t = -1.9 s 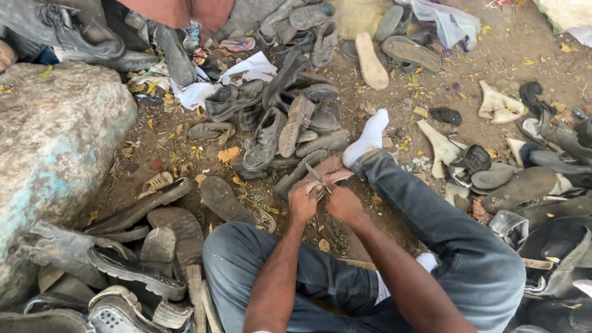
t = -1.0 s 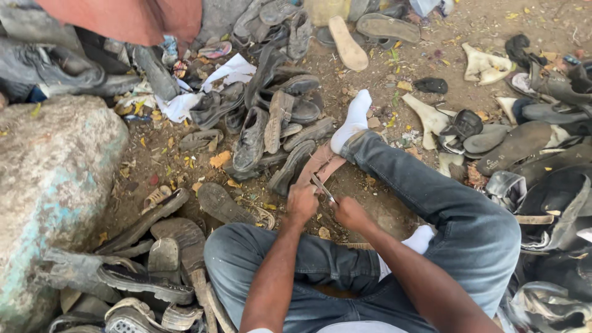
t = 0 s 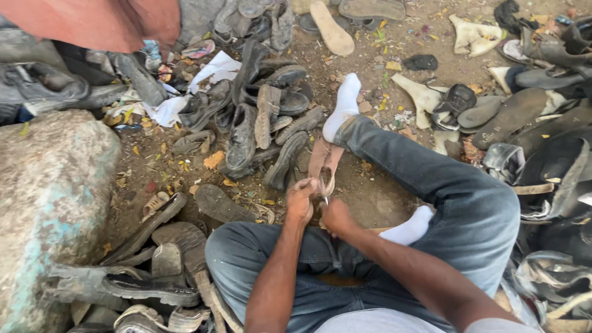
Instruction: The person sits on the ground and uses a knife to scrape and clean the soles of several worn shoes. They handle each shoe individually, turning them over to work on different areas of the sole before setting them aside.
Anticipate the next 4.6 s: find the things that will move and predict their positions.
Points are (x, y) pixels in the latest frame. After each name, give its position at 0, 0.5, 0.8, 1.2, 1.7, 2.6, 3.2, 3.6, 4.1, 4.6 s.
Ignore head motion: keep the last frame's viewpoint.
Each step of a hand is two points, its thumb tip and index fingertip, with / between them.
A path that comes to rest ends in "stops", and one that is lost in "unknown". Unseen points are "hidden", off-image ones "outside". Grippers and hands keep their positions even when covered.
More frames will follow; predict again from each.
knife with blue handle: (325, 197) (325, 204) (325, 193) (323, 212) (323, 200) (347, 198) (378, 174) (384, 174) (388, 171) (373, 185)
pink shoe with tan insole: (324, 165) (321, 167) (324, 168) (324, 168) (325, 168) (328, 165) (326, 159) (330, 154) (323, 155) (326, 148)
left hand: (318, 177)/(318, 173) (305, 170)/(309, 173) (313, 173)/(316, 172) (316, 175)/(318, 174) (319, 175)/(323, 176) (321, 200)/(324, 198) (348, 192)/(352, 188) (365, 179)/(363, 181) (362, 170)/(362, 172) (342, 146)/(339, 144)
right hand: (321, 210)/(323, 215) (318, 213)/(318, 218) (319, 201)/(321, 208) (318, 214)/(318, 218) (313, 209)/(311, 213) (347, 214)/(346, 217) (376, 192)/(372, 189) (382, 193)/(376, 188) (385, 192)/(381, 185) (379, 201)/(377, 203)

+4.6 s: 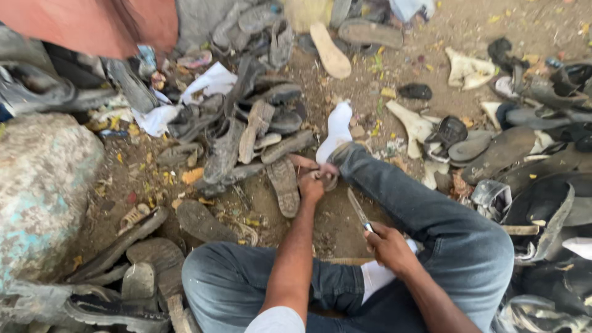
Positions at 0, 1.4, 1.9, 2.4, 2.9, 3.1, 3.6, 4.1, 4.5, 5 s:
knife with blue handle: (361, 213) (324, 189) (318, 199) (321, 206) (345, 206) (338, 205) (324, 196) (321, 208) (314, 215) (307, 219)
pink shoe with tan insole: (316, 170) (308, 174) (302, 172) (313, 177) (319, 187) (322, 180) (309, 176) (305, 178) (297, 181) (291, 187)
left hand: (332, 170)/(330, 167) (310, 162)/(308, 157) (294, 156)/(294, 155) (312, 188)/(312, 183) (332, 183)/(331, 181) (323, 181)/(322, 169) (317, 180)/(311, 179) (310, 180)/(310, 177) (300, 173)/(301, 173) (281, 169)/(285, 166)
right hand: (366, 230)/(364, 232) (322, 202)/(326, 203) (315, 202)/(318, 198) (315, 205)/(319, 205) (334, 204)/(342, 209) (330, 204)/(333, 203) (320, 197)/(323, 198) (315, 204)/(321, 212) (309, 214)/(313, 214) (303, 229)/(308, 231)

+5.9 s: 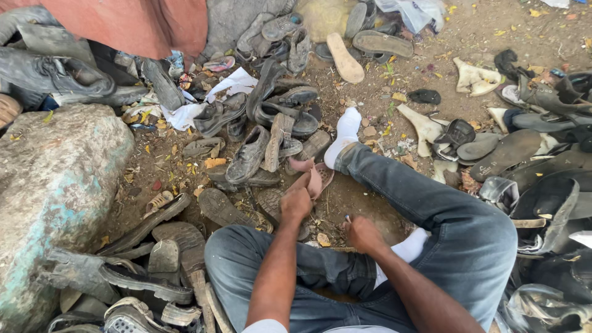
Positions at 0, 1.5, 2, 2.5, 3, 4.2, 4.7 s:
knife with blue handle: (348, 218) (321, 200) (323, 230) (330, 216) (323, 213) (336, 212) (330, 226)
black laced shoe with treaded sole: (273, 205) (273, 205) (273, 205) (286, 198) (260, 126) (264, 140) (264, 140)
left hand: (312, 200)/(308, 172) (312, 178)/(308, 177) (299, 170)/(293, 170) (309, 213)/(276, 188) (275, 149)/(273, 125) (326, 190)/(324, 194) (321, 188)/(322, 196)
right hand: (344, 222)/(349, 225) (325, 218)/(328, 218) (319, 227)/(321, 228) (323, 219)/(327, 219) (324, 219)/(326, 218) (334, 220)/(339, 224) (331, 232)/(333, 233)

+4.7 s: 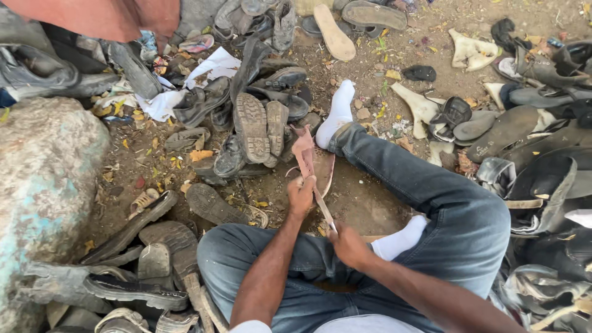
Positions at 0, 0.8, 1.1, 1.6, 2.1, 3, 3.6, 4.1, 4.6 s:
knife with blue handle: (327, 214) (323, 222) (319, 219) (318, 224) (324, 205) (333, 171) (312, 154) (309, 164) (318, 180)
pink shoe with tan insole: (316, 169) (319, 172) (319, 174) (313, 171) (301, 168) (312, 179) (319, 195) (320, 197) (321, 190)
left hand: (315, 175)/(317, 183) (312, 175)/(312, 179) (313, 175)/(310, 180) (294, 168)/(294, 173) (322, 167)/(319, 153) (315, 144)/(308, 147) (311, 162)/(310, 155) (308, 163)/(307, 160) (304, 169)/(302, 162)
right hand: (327, 220)/(329, 220) (319, 231)/(323, 222) (318, 228)/(322, 226) (319, 237)/(319, 235) (318, 228)/(318, 229) (335, 175)/(333, 168) (314, 164)/(312, 158) (319, 185)/(319, 180) (324, 203)/(323, 192)

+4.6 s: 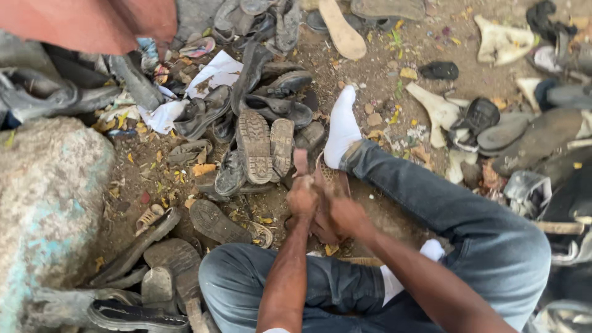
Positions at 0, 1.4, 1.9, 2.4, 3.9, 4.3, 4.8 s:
knife with blue handle: (327, 190) (319, 213) (333, 230) (350, 240) (351, 214) (345, 198) (372, 186)
pink shoe with tan insole: (330, 199) (332, 194) (336, 199) (337, 201) (323, 197) (318, 194) (282, 240)
pink fabric shoe upper: hidden (291, 224) (299, 255) (307, 275) outside outside outside
left hand: (311, 180)/(309, 173) (308, 243)/(307, 244) (313, 281)/(316, 250) (322, 310)/(323, 283) outside/(554, 324) (317, 192)/(307, 194) (264, 264)/(268, 260)
right hand: (333, 214)/(332, 202) (337, 233)/(329, 219) (355, 243)/(341, 230) (369, 251)/(343, 232) (365, 229)/(359, 217) (358, 224)/(359, 210) (379, 211)/(382, 187)

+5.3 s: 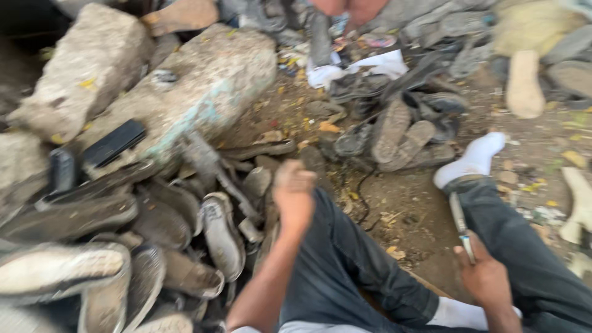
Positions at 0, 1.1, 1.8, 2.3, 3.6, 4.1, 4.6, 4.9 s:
knife with blue handle: (461, 225) (476, 227) (440, 229) (427, 210) (420, 226) (413, 227) (414, 233) (419, 239)
black laced shoe with treaded sole: (390, 130) (419, 211) (420, 194) (424, 193) (421, 195) (423, 197) (430, 206) (434, 210)
left hand: (306, 177)/(301, 164) (399, 226)/(399, 208) (416, 209)/(412, 203) (415, 211)/(411, 209) (411, 207)/(404, 200) (417, 211)/(409, 204) (431, 217)/(420, 211) (437, 221)/(426, 221)
right hand: (459, 249)/(469, 232) (470, 248)/(482, 233) (444, 252)/(451, 241) (432, 239)/(438, 225) (418, 232)/(419, 234) (409, 232)/(408, 236) (409, 243)/(410, 237) (406, 251)/(412, 249)

